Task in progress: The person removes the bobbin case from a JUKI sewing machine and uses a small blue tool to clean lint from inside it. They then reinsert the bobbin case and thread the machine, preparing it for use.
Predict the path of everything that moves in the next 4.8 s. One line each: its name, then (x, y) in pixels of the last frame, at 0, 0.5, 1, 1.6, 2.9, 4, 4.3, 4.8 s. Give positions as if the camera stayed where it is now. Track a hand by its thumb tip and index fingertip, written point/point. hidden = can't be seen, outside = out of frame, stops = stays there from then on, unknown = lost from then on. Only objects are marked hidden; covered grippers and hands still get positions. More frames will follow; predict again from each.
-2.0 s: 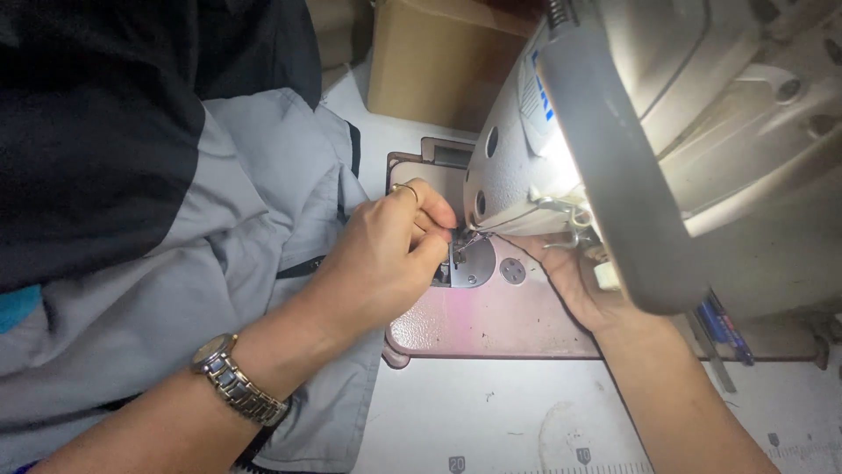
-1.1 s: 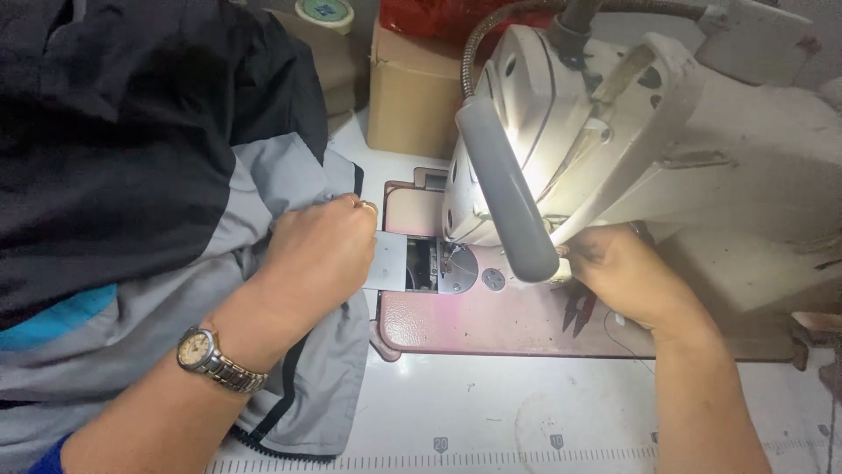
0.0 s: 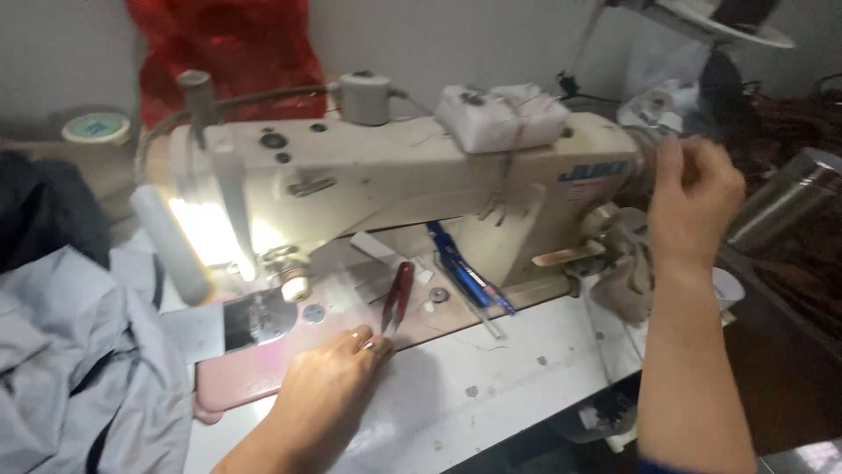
sewing machine handwheel: (643, 161) (633, 160) (631, 158) (639, 170) (641, 161) (648, 161) (611, 173) hidden
thin sewing thread: hidden hidden hidden hidden hidden (300, 348) (293, 368) (296, 359)
left hand: (376, 367)/(378, 365) (381, 369)/(386, 353) (372, 349)/(372, 337) (366, 354)/(375, 353) (375, 360)/(374, 372) (361, 394)/(365, 403) (363, 452)/(361, 449) (368, 453)/(358, 463)
right hand: (670, 140)/(662, 158) (625, 102)/(633, 130) (643, 107)/(654, 145) (633, 110)/(648, 146) (672, 136)/(667, 179) (670, 134)/(666, 169) (354, 331)/(348, 325) (273, 313)/(285, 315)

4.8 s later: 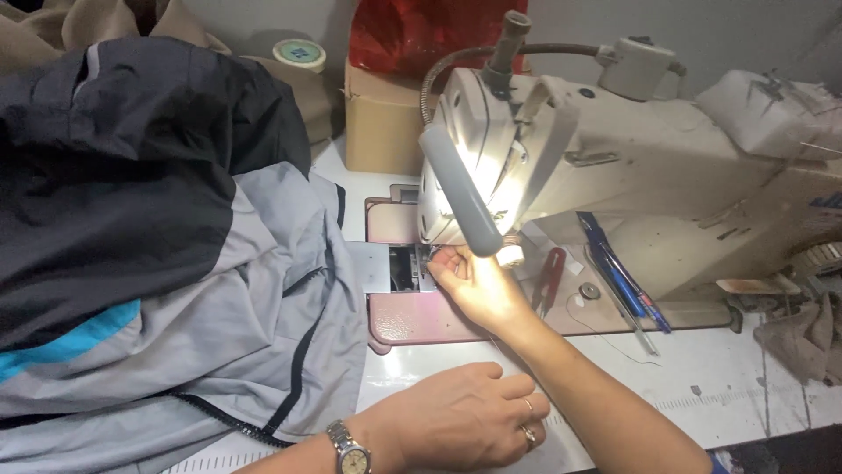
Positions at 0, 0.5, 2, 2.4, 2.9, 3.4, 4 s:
thin sewing thread: (457, 316) (404, 262) (378, 251) (377, 255) hidden hidden hidden
left hand: (530, 429)/(513, 435) (347, 277)/(342, 284) (306, 268)/(317, 266) (310, 270)/(313, 270) (319, 265)/(323, 272) (336, 262)/(341, 265) (353, 267)/(354, 278)
right hand: (434, 265)/(440, 269) (461, 252)/(452, 263) (444, 291)/(426, 279) (468, 278)/(459, 280) (357, 307)/(337, 290) (352, 316)/(346, 306) (390, 322)/(363, 286)

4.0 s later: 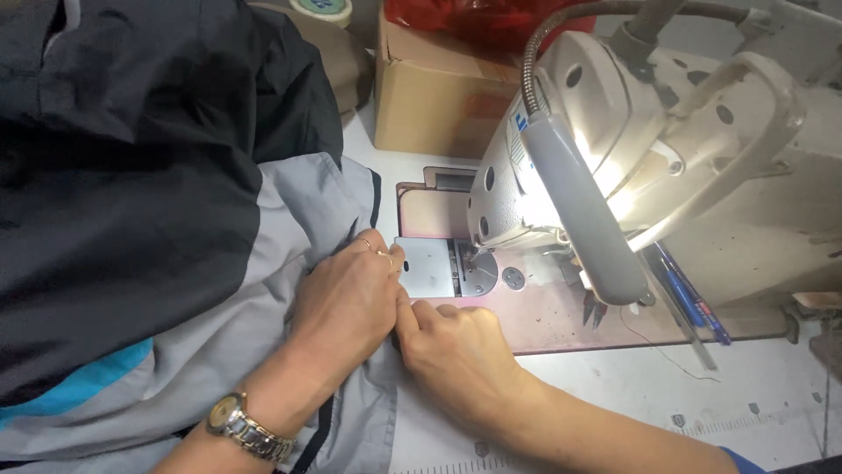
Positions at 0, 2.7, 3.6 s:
metal slide plate: (424, 267) (445, 282) hidden
yellow and black screwdriver: hidden outside (455, 263)
left hand: (392, 269)/(390, 280) (388, 287)/(423, 261) (417, 279)/(402, 270)
right hand: (431, 331)/(401, 290) outside (373, 294)/(426, 243)

